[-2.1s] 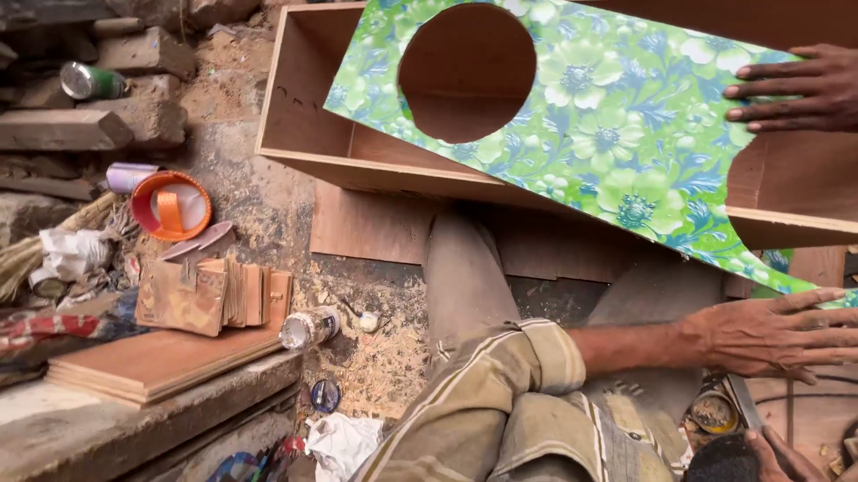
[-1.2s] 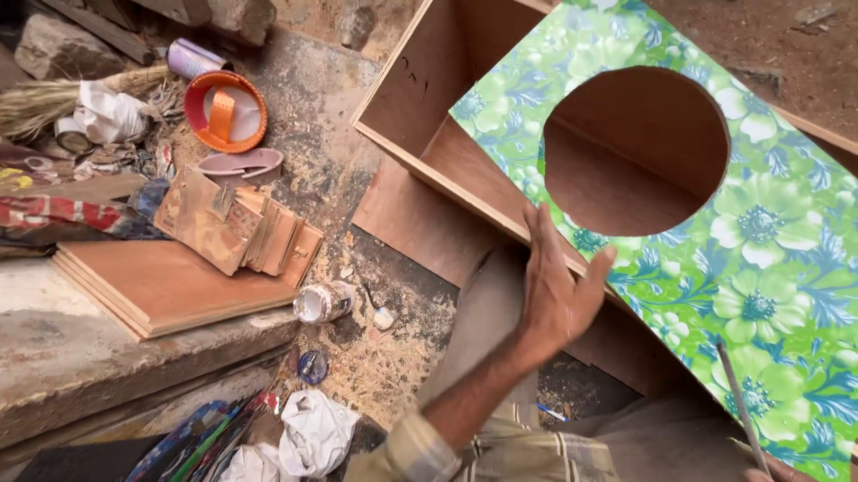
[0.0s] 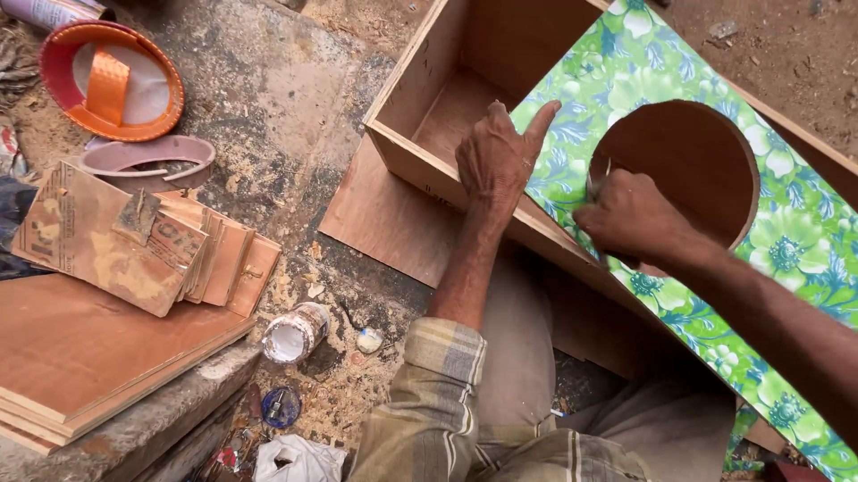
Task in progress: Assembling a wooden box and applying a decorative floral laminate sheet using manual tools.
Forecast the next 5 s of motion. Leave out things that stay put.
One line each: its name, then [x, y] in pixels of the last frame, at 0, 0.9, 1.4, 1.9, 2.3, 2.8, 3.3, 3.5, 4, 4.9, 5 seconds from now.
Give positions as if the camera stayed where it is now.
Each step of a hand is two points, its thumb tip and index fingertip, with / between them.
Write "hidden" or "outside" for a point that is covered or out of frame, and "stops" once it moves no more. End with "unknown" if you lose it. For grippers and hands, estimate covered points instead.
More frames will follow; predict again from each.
green floral laminated panel with round holes: [811, 311] [835, 296] [837, 292] [796, 308] [816, 327] [809, 286] [825, 280] [813, 315] [825, 324] [808, 323] [793, 327]
flat metal hand file: [597, 204] [616, 227] [647, 259] [616, 199] [639, 170] [701, 95] [742, 179] [715, 244] [662, 260] [681, 262] [693, 276]
left hand: [558, 113]/[510, 138] [550, 108]/[506, 132] [541, 111]/[494, 133] [532, 123]/[489, 148] [539, 122]/[492, 145] [537, 113]/[491, 143] [534, 110]/[489, 144] [533, 122]/[489, 154] [538, 119]/[493, 150] [515, 122]/[470, 146] [502, 129]/[455, 134]
right hand: [592, 210]/[612, 232] [633, 267]/[644, 266] [690, 279]/[666, 255] [677, 207]/[649, 180] [668, 144]/[694, 125] [743, 174]/[741, 166] [761, 201]/[773, 194] [731, 264]/[736, 253] [683, 293]/[692, 286] [727, 267]/[717, 256] [744, 296]/[740, 282]

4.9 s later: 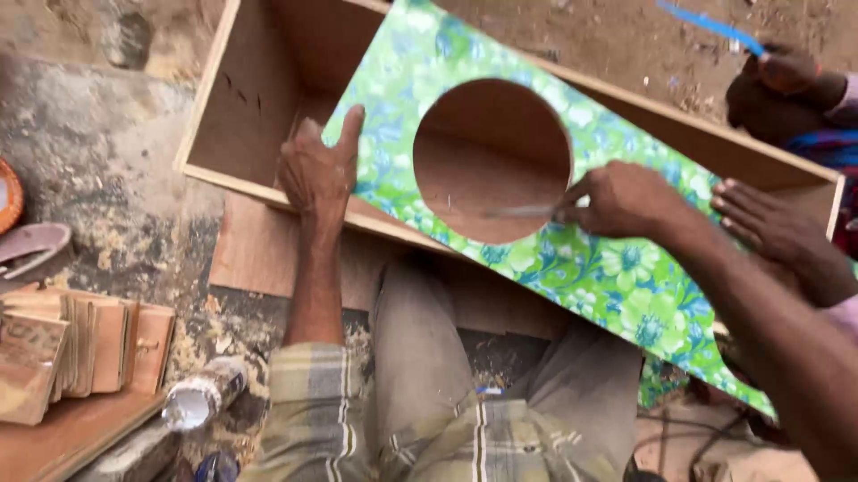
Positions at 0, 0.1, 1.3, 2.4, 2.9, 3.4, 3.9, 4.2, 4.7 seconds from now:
green floral laminated panel with round holes: [660, 234] [651, 241] [625, 201] [628, 215] [633, 188] [619, 189] [625, 216] [625, 195] [631, 192]
flat metal hand file: [547, 210] [555, 220] [661, 217] [654, 218] [681, 206] [643, 185] [642, 222] [643, 214] [645, 199]
left hand: [364, 117]/[330, 149] [352, 127]/[309, 141] [584, 163]/[539, 179] [599, 158]/[553, 180] [595, 145]/[549, 171] [591, 143]/[548, 170] [593, 140]/[547, 169] [598, 148]/[544, 172] [603, 152]/[576, 129]
right hand: [582, 204]/[575, 197] [596, 227]/[593, 215] [711, 209]/[695, 192] [675, 199]/[674, 187] [685, 214]/[688, 212] [686, 174]/[675, 164] [674, 180]/[660, 182] [623, 199]/[635, 160] [676, 195]/[680, 195]

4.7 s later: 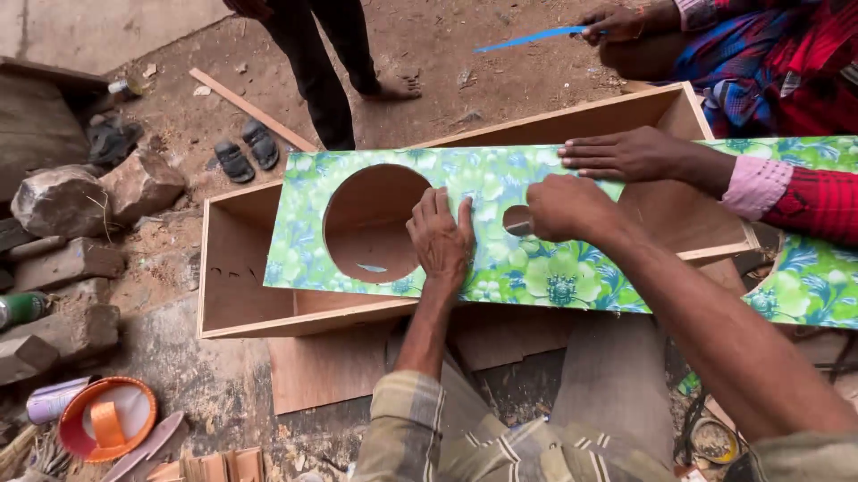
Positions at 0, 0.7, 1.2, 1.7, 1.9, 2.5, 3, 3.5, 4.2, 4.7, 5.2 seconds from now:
green floral laminated panel with round holes: [520, 221] [486, 193] [494, 202] [520, 208] [516, 208] [520, 212] [525, 219] [521, 205] [528, 221] [513, 214] [512, 216]
flat metal hand file: [526, 225] [647, 340] [620, 287] [562, 267] [552, 274] [504, 259] [521, 266] [540, 253] [539, 282] [516, 285] [510, 273]
left hand: [477, 201]/[450, 192] [489, 185]/[476, 184] [500, 259]/[470, 229] [459, 205]/[440, 215] [464, 207]/[446, 218] [467, 205]/[451, 216] [469, 208]/[454, 221] [468, 207]/[451, 215] [467, 217]/[452, 227] [460, 213]/[446, 222] [461, 210]/[445, 225]
right hand: [547, 213]/[559, 209] [675, 376]/[659, 375] [656, 329]/[662, 310] [586, 294]/[593, 275] [579, 287]/[583, 281] [511, 256]/[526, 259] [552, 265]/[543, 252] [552, 273]/[558, 265] [553, 291]/[566, 286] [524, 291]/[529, 277] [509, 279]/[519, 277]

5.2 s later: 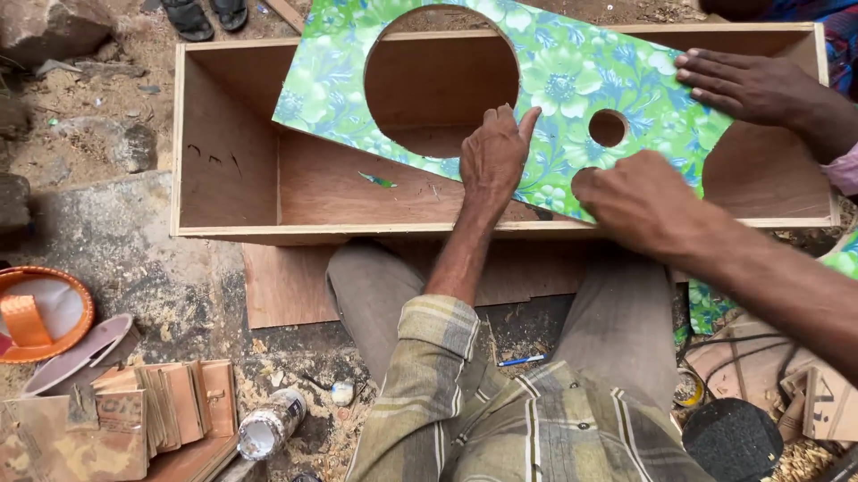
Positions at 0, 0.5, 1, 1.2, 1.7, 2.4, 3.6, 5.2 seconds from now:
green floral laminated panel with round holes: [607, 129] [614, 131] [609, 130] [598, 117] [577, 124] [586, 77] [649, 110] [647, 117]
flat metal hand file: [599, 195] [594, 181] hidden hidden hidden [739, 194] [736, 37] [676, 58]
left hand: [546, 114]/[517, 131] [545, 115]/[514, 129] [539, 111]/[508, 125] [529, 104]/[498, 122] [513, 128]/[490, 128] [591, 157]/[572, 156] [655, 93]/[609, 42] [647, 86]/[613, 37]
right hand: [604, 200]/[614, 200] [622, 163]/[631, 149] [622, 168]/[633, 171] [609, 192]/[614, 185] [610, 177]/[614, 170] [777, 243]/[759, 240] [779, 49]/[784, 61] [790, 22]/[757, 21]

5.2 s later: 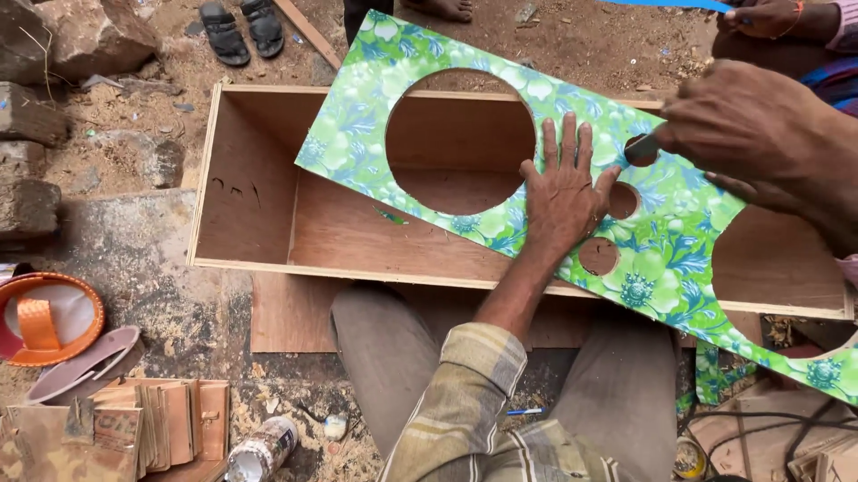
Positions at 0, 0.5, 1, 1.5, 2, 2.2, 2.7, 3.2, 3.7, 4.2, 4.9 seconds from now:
green floral laminated panel with round holes: [619, 201] [625, 189] [619, 193] [616, 202] [618, 195] [627, 178] [626, 171] [615, 158] [565, 171] [577, 172] [549, 189]
flat metal hand file: [650, 143] [670, 128] [651, 140] [644, 152] [654, 120] [649, 128] [706, 107] [782, 79] [618, 353] [604, 350] [597, 355]
left hand: [618, 173]/[586, 126] [615, 171]/[584, 128] [609, 167]/[577, 122] [605, 173]/[573, 129] [608, 161]/[573, 118] [616, 144]/[581, 100] [617, 143]/[581, 99] [609, 131]/[573, 92] [591, 126]/[585, 123] [630, 134]/[607, 108] [588, 162]/[573, 139]
right hand: [753, 121]/[723, 117] [703, 171]/[687, 160] [679, 152]/[673, 148] [677, 149]/[689, 146] [671, 120]/[683, 114] [656, 144]/[678, 127] [637, 106]/[657, 100] [821, 95]/[814, 111] [662, 380]/[646, 382] [639, 373]/[624, 381] [620, 390]/[620, 396]

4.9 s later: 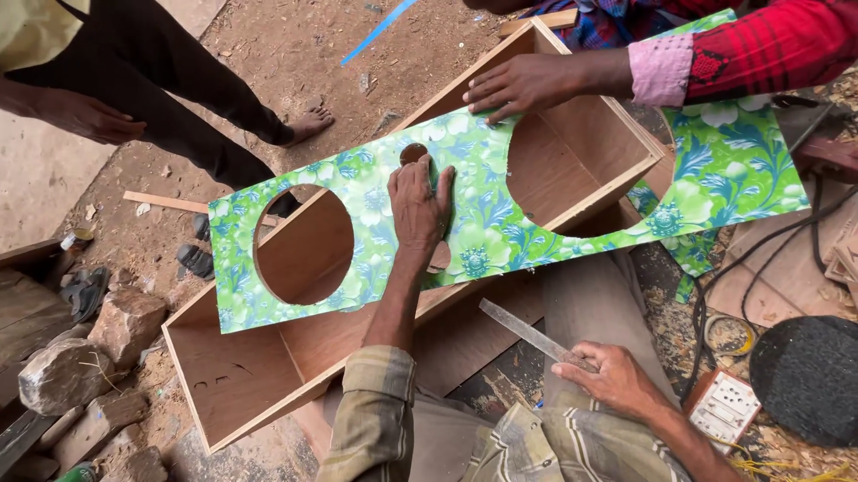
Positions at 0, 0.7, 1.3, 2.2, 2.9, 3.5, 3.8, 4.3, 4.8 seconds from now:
green floral laminated panel with round holes: [426, 204] [421, 218] [414, 207] [398, 210] [369, 211] [361, 230] [366, 243] [359, 228] [365, 240]
flat metal hand file: [536, 337] [832, 237] [550, 224] [505, 233] [517, 247] [550, 252] [564, 254] [591, 217] [570, 182]
left hand: [449, 171]/[431, 157] [444, 171]/[424, 188] [446, 162]/[422, 169] [422, 156]/[400, 162] [403, 166]/[386, 175] [388, 172]/[369, 177] [390, 181]/[374, 190] stops
right hand: [559, 367]/[571, 372] [752, 246]/[758, 253] [552, 240]/[549, 227] [498, 244]/[508, 248] [545, 269]/[532, 257] [586, 246]/[568, 242] [599, 243]/[595, 240] [616, 221]/[620, 222] [600, 159]/[600, 158]

